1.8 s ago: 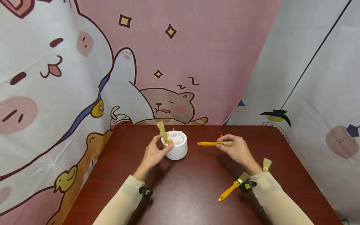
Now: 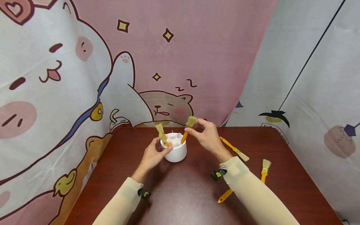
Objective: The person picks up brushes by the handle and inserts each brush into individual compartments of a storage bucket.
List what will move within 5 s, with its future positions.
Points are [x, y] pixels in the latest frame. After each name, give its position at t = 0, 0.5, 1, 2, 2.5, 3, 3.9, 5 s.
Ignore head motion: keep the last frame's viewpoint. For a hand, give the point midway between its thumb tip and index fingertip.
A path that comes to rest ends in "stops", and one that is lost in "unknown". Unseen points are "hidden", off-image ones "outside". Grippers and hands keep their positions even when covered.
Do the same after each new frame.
yellow-handled paintbrush: [188, 130] [183, 133] [180, 136] [176, 141] [175, 144] [175, 145] [166, 144] [166, 144]
right hand: [191, 129] [185, 131] [182, 133] [179, 143] [178, 147] [180, 148] [194, 147] [219, 162]

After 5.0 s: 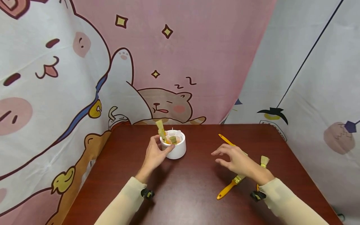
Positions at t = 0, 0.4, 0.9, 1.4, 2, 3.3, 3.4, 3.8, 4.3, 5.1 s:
yellow-handled paintbrush: [232, 184] [232, 184] [232, 184] [232, 184] [231, 182] [235, 186] [235, 185] [233, 182] [230, 169] [213, 155]
right hand: [219, 159] [223, 164] [228, 167] [233, 169] [239, 176] [234, 173] [234, 174] [231, 171] [225, 160] [217, 147]

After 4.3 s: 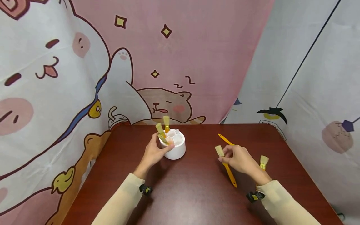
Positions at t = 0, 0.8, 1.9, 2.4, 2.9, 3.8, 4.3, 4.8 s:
yellow-handled paintbrush: [226, 166] [214, 151] [198, 140] [190, 134] [183, 132] [177, 138] [176, 140] [176, 141]
right hand: [225, 160] [216, 147] [202, 138] [194, 132] [186, 129] [180, 137] [179, 140] [180, 143]

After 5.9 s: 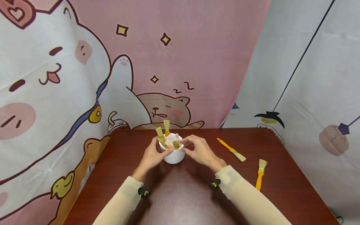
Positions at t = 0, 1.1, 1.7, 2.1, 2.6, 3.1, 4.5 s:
right hand: [185, 147] [207, 147] [218, 145] [227, 145] [232, 145] [234, 148] [235, 148]

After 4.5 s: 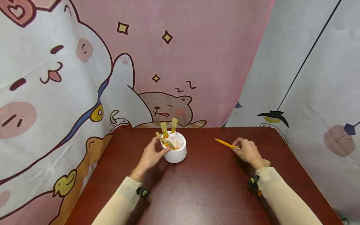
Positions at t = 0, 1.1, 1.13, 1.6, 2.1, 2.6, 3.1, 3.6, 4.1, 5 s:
yellow-handled paintbrush: [232, 147] [219, 142] [219, 142] [216, 141] [207, 136] [195, 131] [187, 131] [183, 132] [181, 136] [181, 139]
right hand: [238, 148] [226, 137] [226, 137] [219, 137] [210, 134] [201, 130] [193, 130] [188, 132] [185, 135] [184, 142]

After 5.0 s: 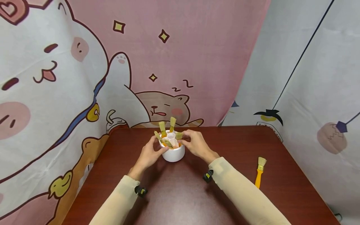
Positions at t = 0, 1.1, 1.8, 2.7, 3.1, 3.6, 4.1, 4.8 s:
yellow-handled paintbrush: [179, 139] [173, 142] stops
right hand: [182, 141] [191, 142] [208, 148] [242, 152] [259, 158] [264, 170] [262, 169] [257, 166]

